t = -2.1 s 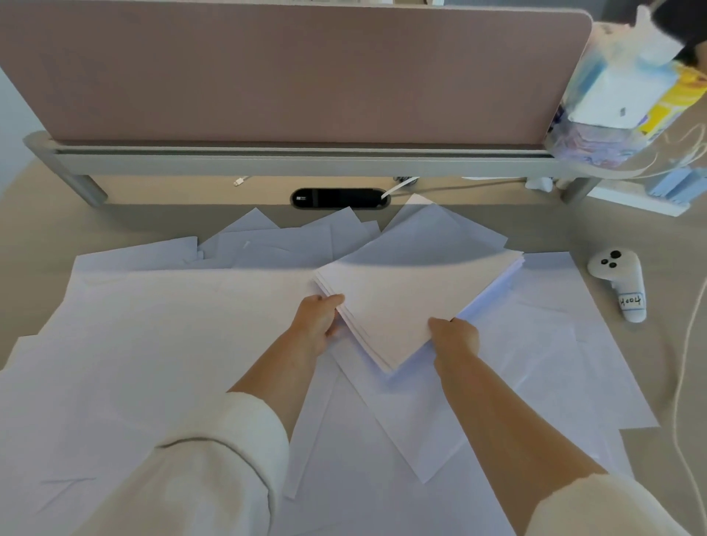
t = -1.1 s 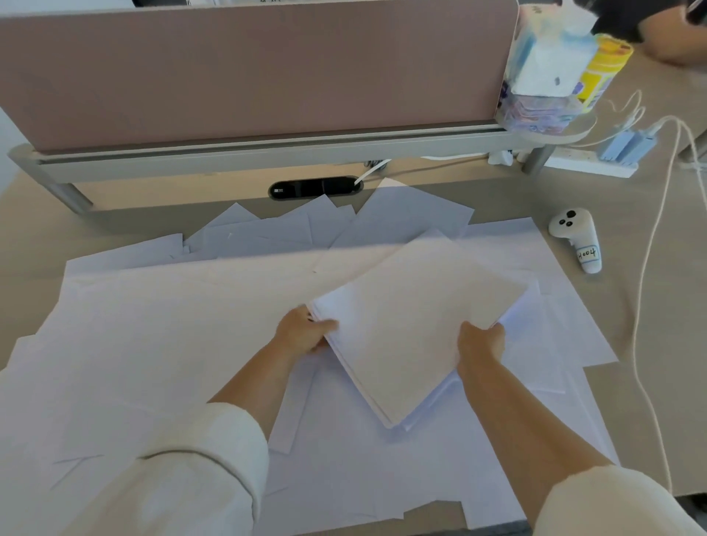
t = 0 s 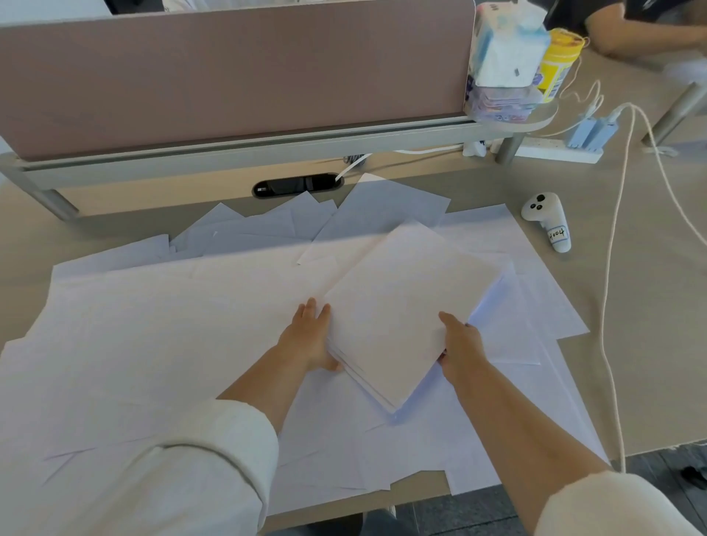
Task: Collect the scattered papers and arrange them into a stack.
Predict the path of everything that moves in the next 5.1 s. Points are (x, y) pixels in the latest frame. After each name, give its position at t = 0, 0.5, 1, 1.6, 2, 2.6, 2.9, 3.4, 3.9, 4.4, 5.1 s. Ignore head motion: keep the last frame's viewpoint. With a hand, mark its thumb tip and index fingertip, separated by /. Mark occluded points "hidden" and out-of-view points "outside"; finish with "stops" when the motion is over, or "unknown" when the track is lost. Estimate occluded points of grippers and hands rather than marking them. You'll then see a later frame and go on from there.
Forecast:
stack of white paper: (409, 312) (404, 295) (256, 319) (227, 346) (213, 351) (207, 349) (181, 373) (182, 374) (170, 358) (180, 352) (142, 350)
left hand: (344, 364)/(325, 297) (353, 352)/(327, 300) (195, 306)/(200, 304) (174, 382)/(163, 372) (124, 378)/(124, 386) (160, 363)/(157, 353) (122, 382)/(104, 356) (63, 353)/(85, 344) (61, 311)/(91, 316) (60, 306)/(90, 327) (79, 342)/(73, 345)
right hand: (435, 316)/(440, 323) (430, 326)/(433, 317) (317, 317)/(309, 305) (285, 328)/(309, 313) (291, 327)/(313, 282) (197, 413)/(188, 366) (199, 404)/(212, 353) (229, 350)/(234, 327) (201, 316)/(201, 299) (203, 299)/(207, 283) (189, 331)/(196, 323)

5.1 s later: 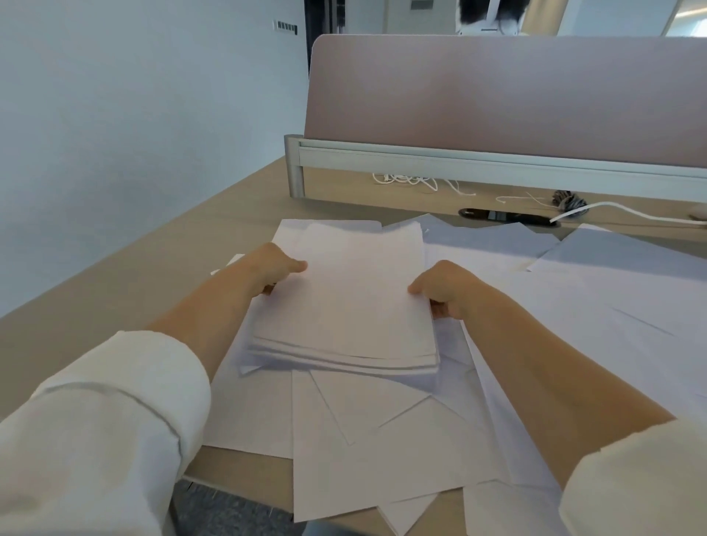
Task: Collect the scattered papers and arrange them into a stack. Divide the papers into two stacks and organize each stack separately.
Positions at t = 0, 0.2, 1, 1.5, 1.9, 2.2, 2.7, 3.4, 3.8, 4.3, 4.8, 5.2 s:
stack of white paper: (351, 296) (354, 298) (372, 281) (452, 224) (545, 311) (566, 364) (561, 364) (521, 328) (521, 285) (607, 174) (517, 253) (479, 298)
left hand: (308, 263)/(292, 271) (313, 276)/(286, 270) (327, 242)/(327, 257) (426, 159)/(438, 176) (486, 274)/(497, 276) (485, 315)/(474, 339) (486, 305)/(473, 325) (467, 297)/(461, 278) (462, 256)/(444, 235) (519, 214)/(515, 178) (452, 235)/(433, 231) (407, 269)/(382, 293)
right hand: (411, 290)/(412, 289) (417, 282)/(424, 282) (426, 279)/(441, 296) (452, 255)/(429, 269) (580, 302)/(564, 289) (616, 327)/(606, 318) (617, 319)/(617, 318) (608, 293)/(577, 293) (589, 301)/(579, 284) (661, 235)/(669, 206) (578, 256)/(578, 242) (529, 302)/(533, 295)

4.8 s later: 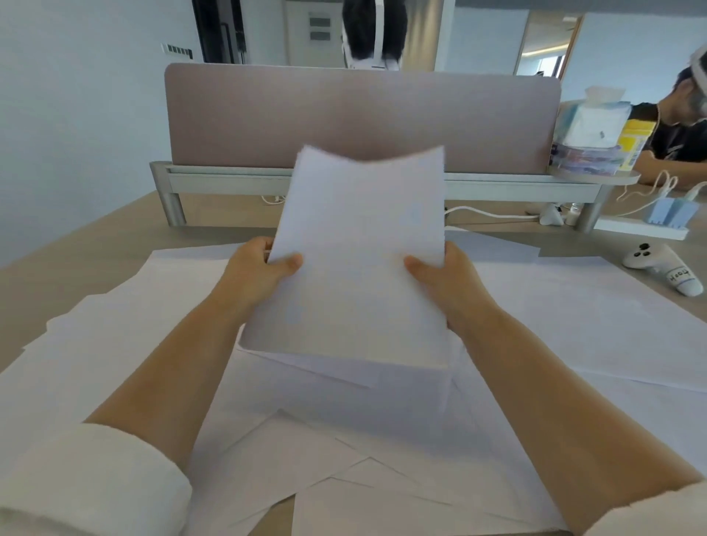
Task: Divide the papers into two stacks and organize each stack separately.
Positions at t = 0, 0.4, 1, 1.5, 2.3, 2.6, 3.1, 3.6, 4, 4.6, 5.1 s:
stack of white paper: (359, 260) (343, 305) (340, 305) (338, 305) (337, 305) (333, 308) (332, 311) (329, 308) (323, 307) (319, 311) (316, 311)
left hand: (299, 250)/(287, 248) (272, 288)/(252, 314) (280, 296)/(257, 298) (274, 297)/(257, 301) (269, 284)/(257, 305) (269, 286)/(256, 303) (278, 299)/(265, 307) (270, 296)/(266, 300) (260, 298)/(261, 287) (264, 311)/(254, 304) (259, 305)/(246, 309)
right hand: (405, 257)/(405, 244) (385, 302)/(392, 295) (388, 306)/(389, 289) (389, 306)/(390, 292) (387, 307)/(384, 291) (383, 309)/(383, 294) (388, 313)/(384, 303) (379, 310)/(380, 304) (377, 309)/(396, 296) (372, 310)/(392, 296) (370, 316)/(381, 306)

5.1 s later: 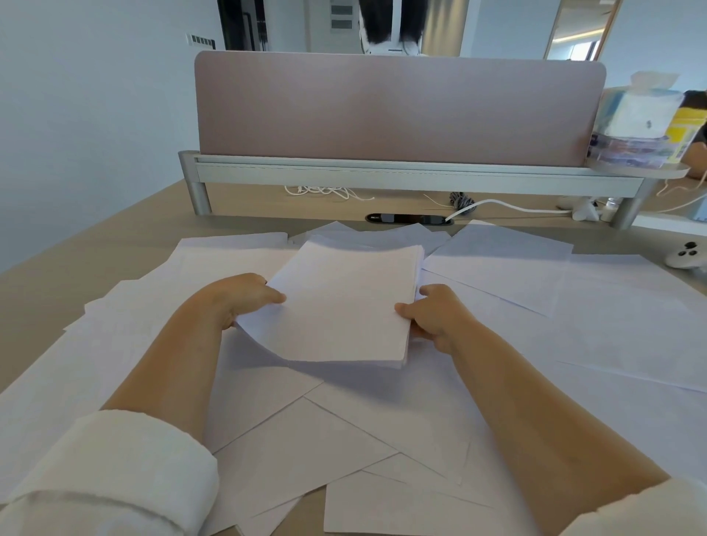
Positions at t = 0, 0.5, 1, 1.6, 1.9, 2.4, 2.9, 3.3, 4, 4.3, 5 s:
stack of white paper: (342, 303) (339, 310) (359, 259) (507, 247) (491, 256) (500, 257) (502, 257) (507, 254) (476, 251) (379, 256) (319, 268)
left hand: (286, 295)/(273, 299) (279, 298)/(273, 291) (289, 255)/(295, 254) (438, 229)/(444, 227) (437, 252)/(426, 254) (449, 260)/(431, 255) (454, 242)/(446, 240) (460, 248)/(454, 251) (418, 228)/(422, 230) (312, 248)/(311, 242) (176, 345)/(161, 323)
right hand: (397, 310)/(408, 300) (390, 324)/(394, 310) (409, 264)/(399, 263) (547, 268)/(544, 264) (541, 273)/(540, 276) (551, 272)/(558, 266) (556, 271)/(560, 265) (555, 256)/(559, 260) (531, 248)/(524, 253) (437, 255)/(424, 261) (359, 286)/(357, 270)

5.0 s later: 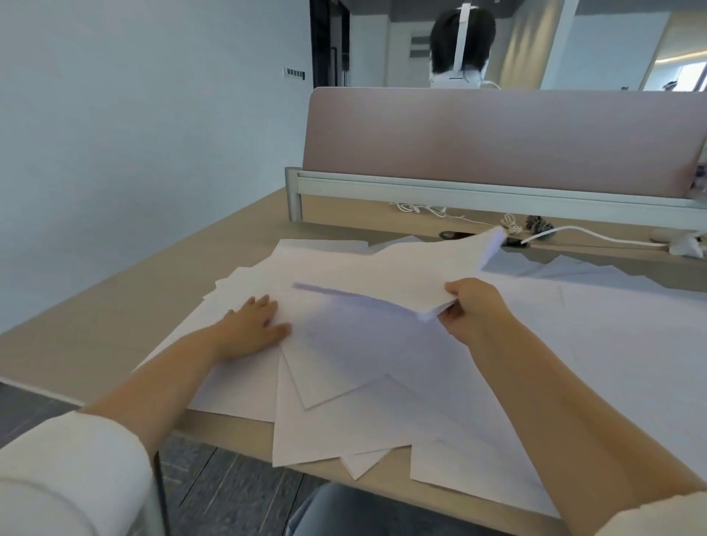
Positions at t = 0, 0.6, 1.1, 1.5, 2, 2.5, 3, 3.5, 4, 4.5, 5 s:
stack of white paper: (407, 271) (379, 285) (391, 281) (394, 267) (368, 300) (360, 311) (355, 314) (354, 305) (467, 304) (473, 343) (471, 317)
white paper sheet: (337, 337) (352, 337) (360, 343) (354, 322) (354, 327) hidden hidden hidden hidden hidden hidden
left hand: (286, 320)/(271, 302) (302, 303)/(280, 301) (313, 316)/(291, 298) (292, 297)/(288, 304) (284, 335)/(307, 317) (282, 363)/(313, 317) (297, 296)/(303, 312) (310, 294)/(307, 276) (413, 279)/(413, 275) (425, 313)/(411, 304) (421, 277)/(415, 271)
right hand: (443, 290)/(440, 276) (421, 309)/(421, 289) (427, 302)/(431, 285) (435, 294)/(435, 277) (427, 307)/(420, 294) (415, 309)/(412, 302) (415, 313)/(414, 307) (393, 307)/(428, 279) (525, 307)/(528, 307) (542, 326)/(543, 339) (550, 311)/(541, 301)

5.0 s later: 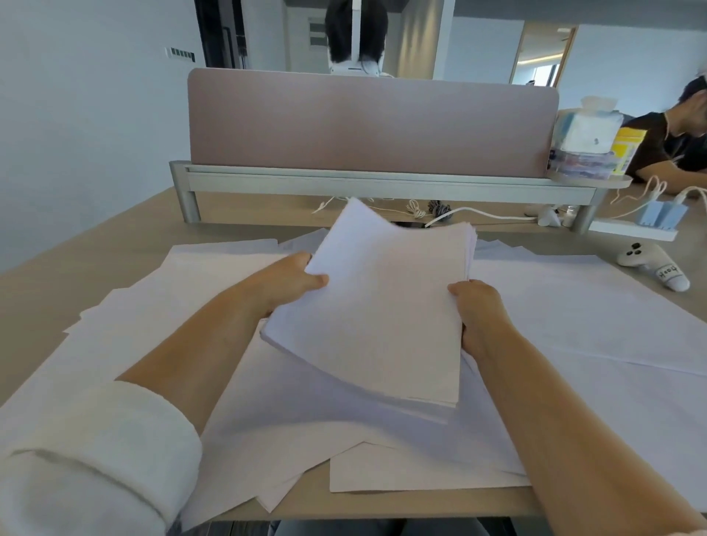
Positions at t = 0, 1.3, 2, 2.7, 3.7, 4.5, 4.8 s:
stack of white paper: (381, 307) (316, 270) (295, 266) (263, 273) (284, 259) (256, 314) (264, 314)
white paper sheet: hidden (180, 329) (196, 316) (175, 337) (154, 277) (251, 296) (270, 304)
left hand: (329, 273)/(323, 267) (215, 324)/(187, 318) (205, 321)/(216, 298) (177, 371)/(182, 340) (82, 271)/(57, 276) (308, 348)/(305, 329) (255, 368)/(233, 300)
right hand: (449, 291)/(441, 283) (348, 294)/(341, 302) (336, 293)/(333, 291) (308, 293)/(303, 293) (326, 291)/(321, 289) (306, 299)/(303, 302) (321, 303)/(322, 283)

